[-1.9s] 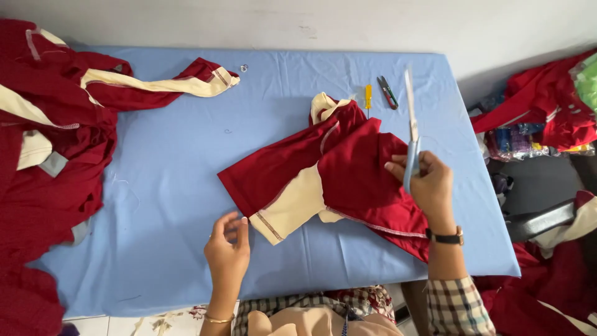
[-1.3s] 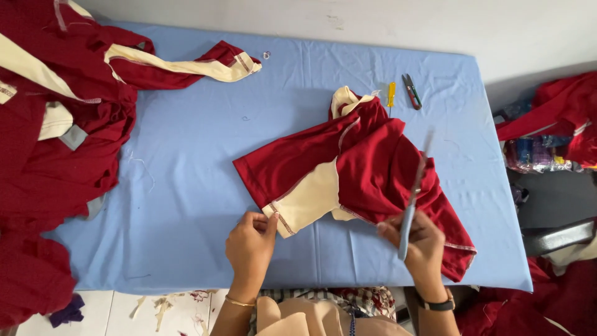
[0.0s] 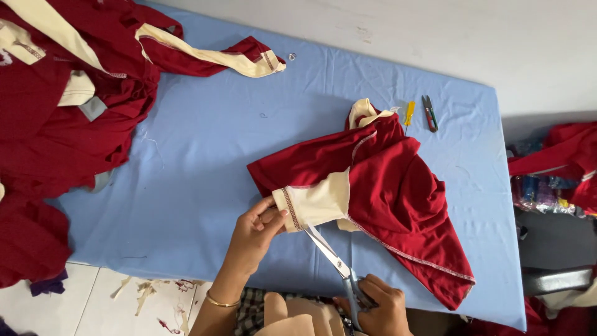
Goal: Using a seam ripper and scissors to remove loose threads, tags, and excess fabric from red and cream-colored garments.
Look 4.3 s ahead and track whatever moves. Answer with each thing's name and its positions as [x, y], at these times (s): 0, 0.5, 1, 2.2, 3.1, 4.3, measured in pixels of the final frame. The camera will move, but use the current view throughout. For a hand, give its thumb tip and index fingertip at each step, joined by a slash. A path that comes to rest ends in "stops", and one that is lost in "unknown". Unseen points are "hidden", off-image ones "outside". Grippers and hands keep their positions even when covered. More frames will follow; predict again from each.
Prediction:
left hand: [287, 212]/[290, 195] [289, 209]/[294, 201] [294, 221]/[294, 196] [297, 218]/[299, 195] [302, 222]/[307, 223] [313, 234]/[314, 220]
right hand: [335, 297]/[358, 297] [344, 291]/[364, 290] [347, 290]/[368, 288] [350, 291]/[368, 291] [332, 295]/[355, 298] [327, 293]/[353, 297]

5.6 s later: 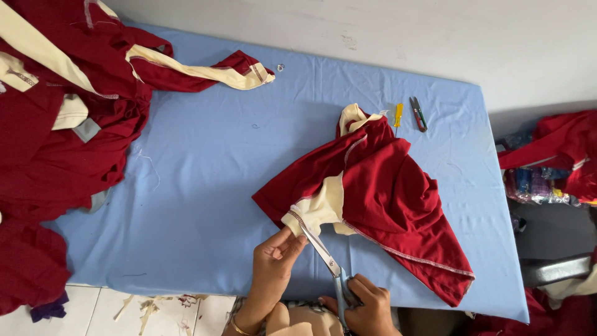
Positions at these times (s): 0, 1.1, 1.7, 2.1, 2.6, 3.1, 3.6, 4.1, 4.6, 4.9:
blue-handled scissors: [333, 266] [332, 267] [332, 266] [331, 265] [333, 264] [332, 261] [332, 259] [334, 264] [331, 261] [347, 259]
left hand: [306, 238]/[310, 225] [303, 238]/[307, 241] [299, 235]/[306, 223] [302, 237]/[307, 243] [303, 237]/[309, 238] [304, 234]/[311, 233] [305, 234]/[307, 246] [304, 239]/[306, 251] [297, 233]/[308, 240] [294, 234]/[299, 249]
right hand: [320, 298]/[352, 301] [320, 302]/[351, 301] [326, 292]/[351, 301] [317, 298]/[352, 300] [326, 288]/[352, 299] [318, 297]/[351, 296] [318, 294]/[349, 292] [317, 298]/[350, 295] [327, 285]/[353, 295] [320, 298]/[337, 283]

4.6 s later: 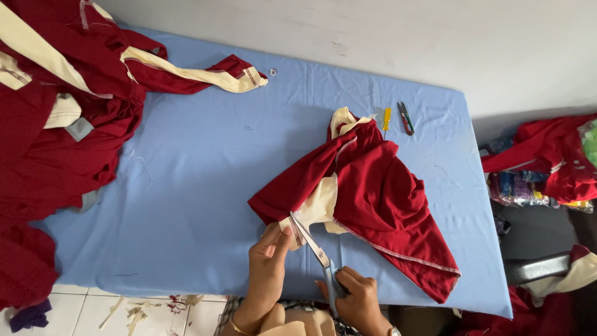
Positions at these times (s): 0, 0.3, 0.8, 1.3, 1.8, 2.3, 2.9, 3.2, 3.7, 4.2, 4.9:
blue-handled scissors: [323, 259] [338, 255] [315, 218] [358, 239] [326, 198] [297, 200] [363, 229] [374, 210] [355, 224] [339, 194] [384, 211]
red and cream shirt: [360, 189] [359, 190] [358, 192] [366, 185] [367, 182] [362, 182] [363, 198] [366, 199] [363, 201] [356, 196] [355, 211]
left hand: [289, 230]/[300, 237] [286, 231]/[292, 245] [288, 237]/[287, 232] [291, 233]/[291, 233] [265, 246]/[269, 239] [79, 313]/[73, 304] [291, 211]/[293, 221] [294, 226]/[291, 197] [288, 219]/[277, 190] [276, 214]/[269, 198] [273, 233]/[280, 207]
right hand: [319, 282]/[344, 292] [312, 293]/[329, 279] [299, 250]/[304, 241] [338, 278]/[354, 273] [307, 228]/[317, 224] [296, 227]/[313, 224] [327, 252]/[339, 250] [336, 243]/[345, 242] [316, 263]/[329, 254] [320, 222]/[335, 218] [358, 242]/[368, 235]

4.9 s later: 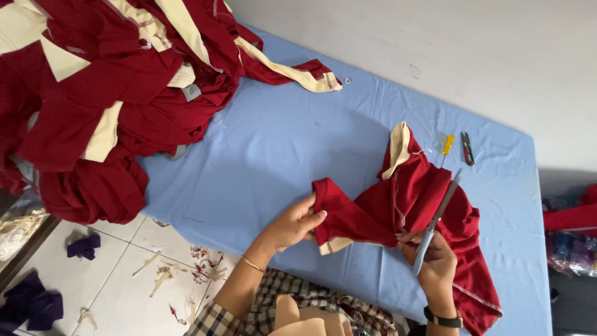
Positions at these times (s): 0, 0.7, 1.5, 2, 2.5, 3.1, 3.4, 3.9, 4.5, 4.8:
blue-handled scissors: [434, 222] [527, 225] [432, 275] [382, 292] [374, 280] [367, 277] [365, 283] stops
red and cream shirt: [406, 215] [425, 207] [424, 221] [428, 219] [427, 213] stops
left hand: [326, 214]/[334, 195] [350, 177]/[360, 151] [332, 235]/[327, 209] [337, 230]/[338, 207] [338, 227]/[344, 215] [339, 227]/[346, 230] [338, 232]/[346, 231] [340, 234]/[347, 229] [342, 237]/[345, 226] [344, 241]/[347, 226]
right hand: [400, 247]/[412, 242] [451, 229]/[472, 233] [391, 306]/[406, 299] [369, 325]/[395, 320] [361, 308]/[384, 307] [353, 305]/[376, 302] [351, 309]/[374, 309] [351, 306]/[374, 314] stops

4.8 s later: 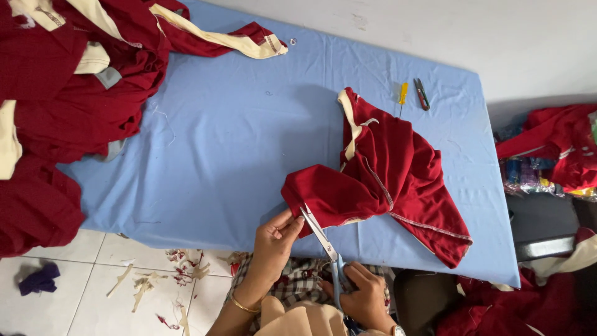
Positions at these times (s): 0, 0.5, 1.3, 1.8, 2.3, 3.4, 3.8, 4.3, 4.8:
left hand: [303, 220]/[305, 203] [301, 219]/[307, 217] [299, 222]/[304, 226] [301, 224]/[310, 216] [302, 224]/[290, 244] [310, 230]/[316, 225] [311, 228]/[313, 236] [312, 230]/[318, 227] [311, 228]/[319, 220]

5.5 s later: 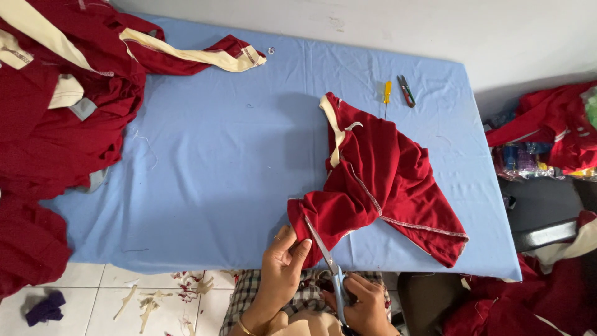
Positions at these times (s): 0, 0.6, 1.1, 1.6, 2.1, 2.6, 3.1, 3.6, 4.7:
blue-handled scissors: [332, 265] [382, 257] [367, 242] [376, 247] [347, 270] [362, 235] [380, 203] [460, 174] [545, 156]
red and cream shirt: [375, 179] [374, 180] [374, 183] [374, 188] [374, 189] [369, 189] [373, 193] [360, 179] [384, 187]
left hand: [308, 243]/[314, 237] [315, 264]/[302, 224] [307, 275]/[303, 234] [296, 232]/[273, 212] [275, 226]/[280, 225] [160, 240]/[132, 228] [284, 214]/[292, 217] [239, 168]/[252, 174] [270, 181]/[283, 188]
right hand: [321, 294]/[345, 297] [341, 288]/[351, 274] [345, 278]/[356, 267] [349, 288]/[361, 275] [361, 313]/[350, 308] [334, 274]/[347, 262] [341, 232]/[360, 226] [411, 189]/[426, 188] [453, 189]/[478, 173]

